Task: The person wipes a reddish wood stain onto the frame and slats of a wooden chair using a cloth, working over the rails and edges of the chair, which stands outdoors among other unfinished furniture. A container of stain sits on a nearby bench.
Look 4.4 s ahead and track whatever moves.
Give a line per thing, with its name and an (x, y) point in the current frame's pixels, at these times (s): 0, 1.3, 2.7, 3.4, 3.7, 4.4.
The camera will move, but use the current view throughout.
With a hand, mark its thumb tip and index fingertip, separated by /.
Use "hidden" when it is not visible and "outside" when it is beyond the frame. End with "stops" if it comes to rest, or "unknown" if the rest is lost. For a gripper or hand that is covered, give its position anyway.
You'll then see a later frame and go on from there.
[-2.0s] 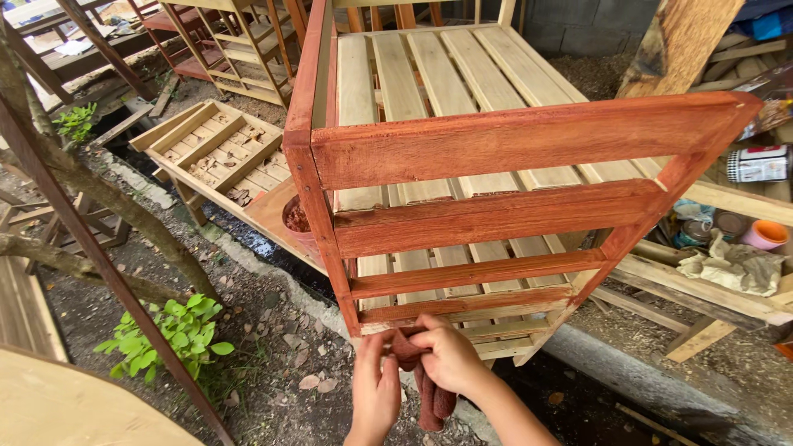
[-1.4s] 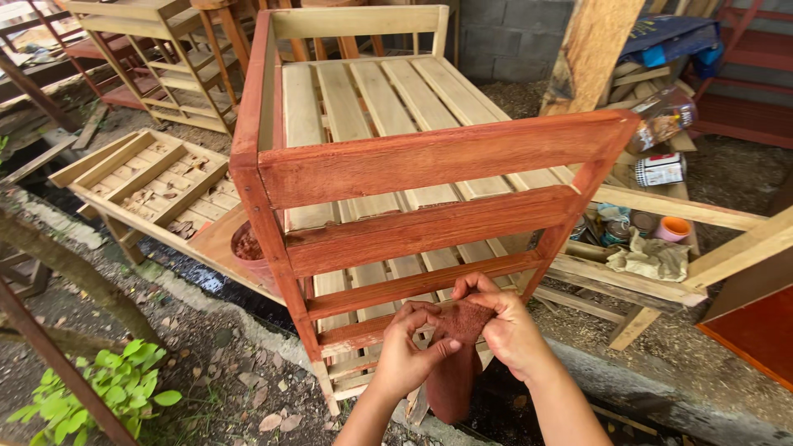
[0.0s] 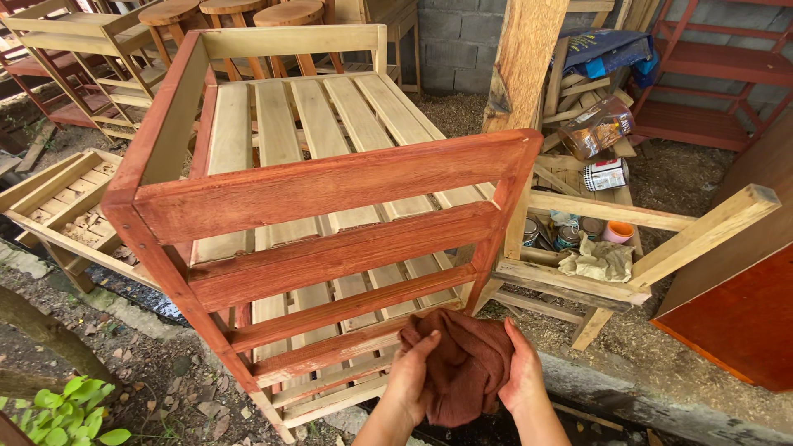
reddish-brown staining cloth: (461, 364) (473, 351) (468, 357) (468, 364) (471, 367) (480, 350)
left hand: (435, 332)/(442, 324) (458, 337)/(459, 323) (447, 347)/(443, 321) (453, 334)/(450, 315) (451, 344)/(451, 312) (442, 306)/(444, 319)
right hand: (510, 319)/(487, 321) (481, 327)/(477, 306) (476, 343)/(469, 326) (479, 340)/(473, 319) (479, 339)/(474, 316) (498, 335)/(498, 323)

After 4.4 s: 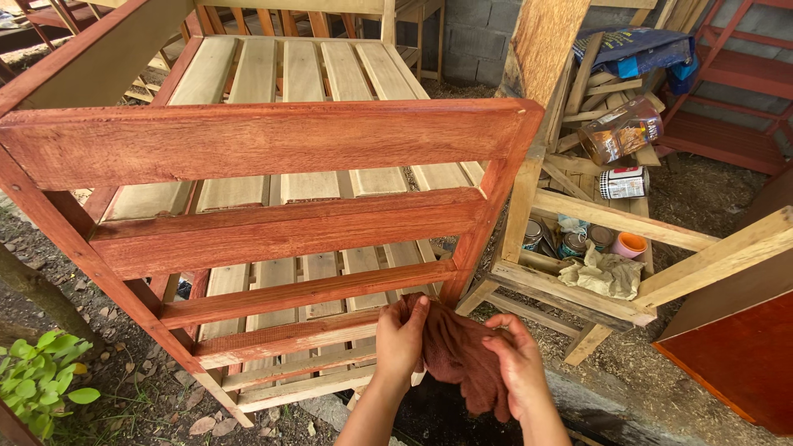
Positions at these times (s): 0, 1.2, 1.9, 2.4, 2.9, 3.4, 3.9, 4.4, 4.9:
reddish-brown staining cloth: (460, 354) (452, 365) (452, 339) (383, 355) (326, 363) (458, 341) (381, 343) (255, 387) (345, 371)
left hand: (423, 302)/(424, 317) (445, 347)/(447, 341) (380, 360)/(351, 352) (322, 381)/(283, 372) (305, 386)/(287, 360) (353, 368)/(346, 335) (316, 388)/(311, 360) (237, 432)/(216, 406) (264, 418)/(242, 390)
right hand: (482, 341)/(483, 327) (454, 370)/(440, 315) (445, 341)/(453, 300) (377, 364)/(378, 321) (324, 367)/(320, 331) (449, 340)/(457, 304) (373, 361)/(377, 322) (256, 380)/(244, 343) (348, 369)/(340, 336)

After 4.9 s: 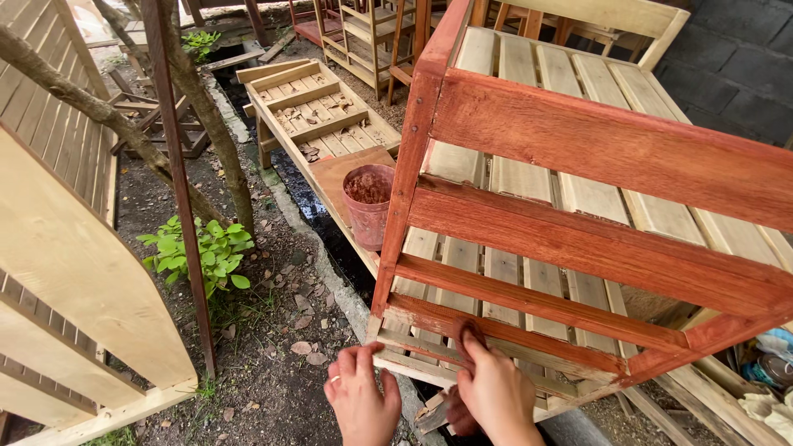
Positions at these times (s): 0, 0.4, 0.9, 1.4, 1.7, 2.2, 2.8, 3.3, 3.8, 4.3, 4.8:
reddish-brown staining cloth: (463, 372) (455, 374) (423, 382) (441, 389) (455, 399) (473, 413) (582, 400) (508, 381) (533, 384) (593, 408) (428, 348)
left hand: (383, 375)/(375, 341) (467, 432)/(433, 372) (414, 397)/(394, 352) (410, 362)/(407, 359) (429, 374)/(425, 366) (456, 371)/(466, 383) (439, 318)/(427, 323) (422, 320)/(427, 319) (419, 320)/(426, 320) (422, 326)/(419, 325) (367, 375)/(362, 354)
right hand: (468, 373)/(469, 337) (443, 364)/(445, 345) (474, 374)/(477, 380) (464, 389)/(458, 356) (473, 391)/(474, 365) (488, 406)/(477, 381) (593, 388)/(633, 413) (509, 368)/(546, 371) (524, 378)/(559, 379) (595, 394)/(630, 407) (409, 347)/(441, 330)

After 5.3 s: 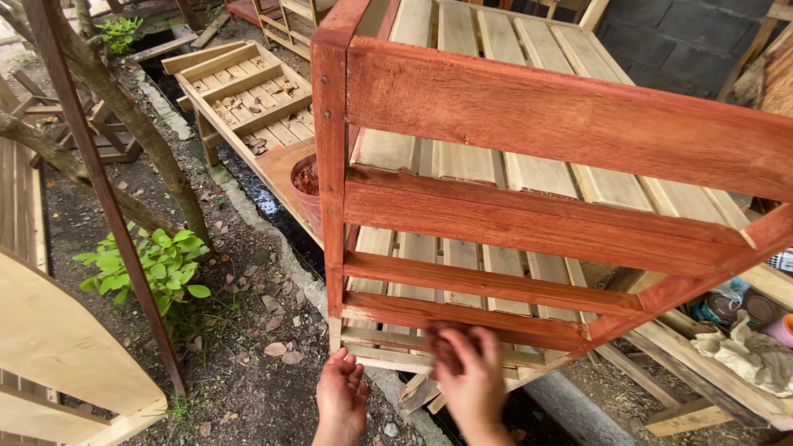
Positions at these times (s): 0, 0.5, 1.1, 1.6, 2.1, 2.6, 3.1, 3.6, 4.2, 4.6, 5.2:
reddish-brown staining cloth: (451, 347) (501, 351) (446, 343) (542, 353) (354, 330) (388, 334) (492, 350) (326, 319) (355, 332) (340, 330) (335, 287)
left hand: (350, 362)/(345, 346) (364, 361)/(360, 349) (396, 365)/(391, 351) (373, 366)/(368, 353) (314, 386)/(311, 374) (330, 375)/(326, 362) (368, 358)/(364, 349) (310, 378)/(309, 368) (305, 387)/(302, 376) (303, 387)/(301, 378) (309, 306)/(309, 286)
right hand: (441, 362)/(452, 337) (479, 359)/(499, 345) (430, 359)/(436, 338) (534, 347)/(569, 341) (345, 341)/(357, 319) (393, 356)/(386, 332) (480, 360)/(484, 341) (332, 342)/(318, 317) (350, 344)/(353, 319) (342, 357)/(338, 327) (331, 288)/(349, 252)

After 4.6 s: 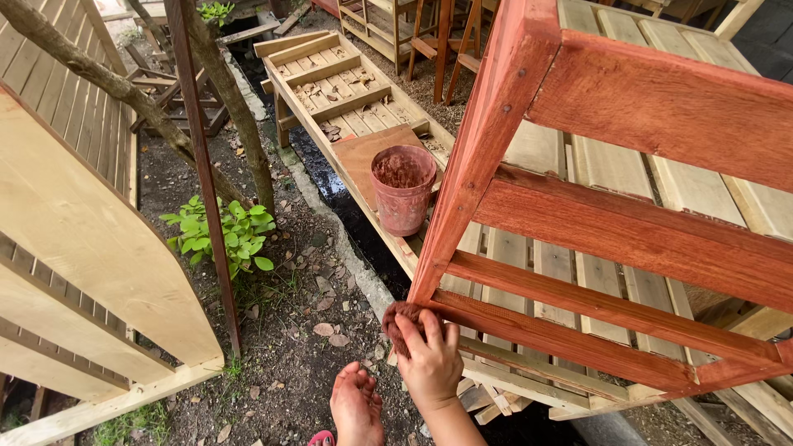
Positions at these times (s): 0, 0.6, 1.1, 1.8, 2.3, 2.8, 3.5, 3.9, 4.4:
reddish-brown staining cloth: (401, 323) (431, 283) (488, 119) (412, 292) (399, 343) (408, 396) (437, 393) (436, 391) (466, 398)
left hand: (357, 372)/(355, 362) (382, 295)/(383, 276) (393, 236)/(395, 212) (377, 287)/(379, 269) (363, 326)/(364, 308) (366, 349)/(367, 332) (422, 368)/(426, 363) (407, 362)/(405, 364) (407, 366)/(415, 365)
right hand: (400, 350)/(401, 320) (425, 283)/(451, 250) (467, 105)/(526, 60) (407, 305)/(423, 277) (394, 354)/(403, 332) (407, 392)/(414, 369) (451, 373)/(447, 354) (457, 394)/(463, 377) (521, 416)/(501, 375)

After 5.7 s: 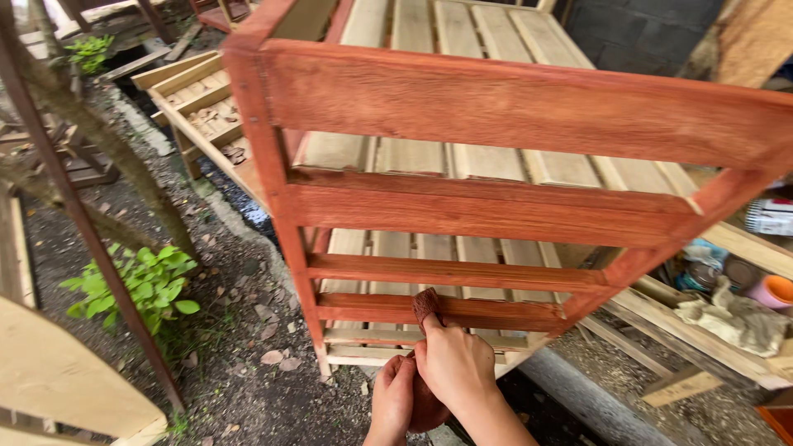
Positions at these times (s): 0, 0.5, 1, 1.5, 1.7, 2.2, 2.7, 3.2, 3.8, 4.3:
reddish-brown staining cloth: (425, 372) (514, 385) (527, 397) (528, 409) (516, 414) (499, 404) (507, 397) (529, 419) (539, 406) (535, 415)
left hand: (410, 358)/(420, 366) (503, 353)/(510, 360) (518, 358)/(523, 373) (508, 394)/(502, 408) (494, 403)/(487, 419) (483, 385)/(492, 395) (489, 383)/(494, 386) (494, 349)/(505, 351) (530, 355)/(527, 339) (528, 375)/(526, 346)
right hand: (421, 343)/(426, 307) (520, 341)/(528, 317) (535, 344)/(544, 335) (551, 364)/(548, 359) (548, 374)/(548, 375) (507, 364)/(506, 358) (524, 387)/(519, 360) (555, 417)/(530, 369) (544, 393)/(542, 362) (533, 404)/(539, 375)

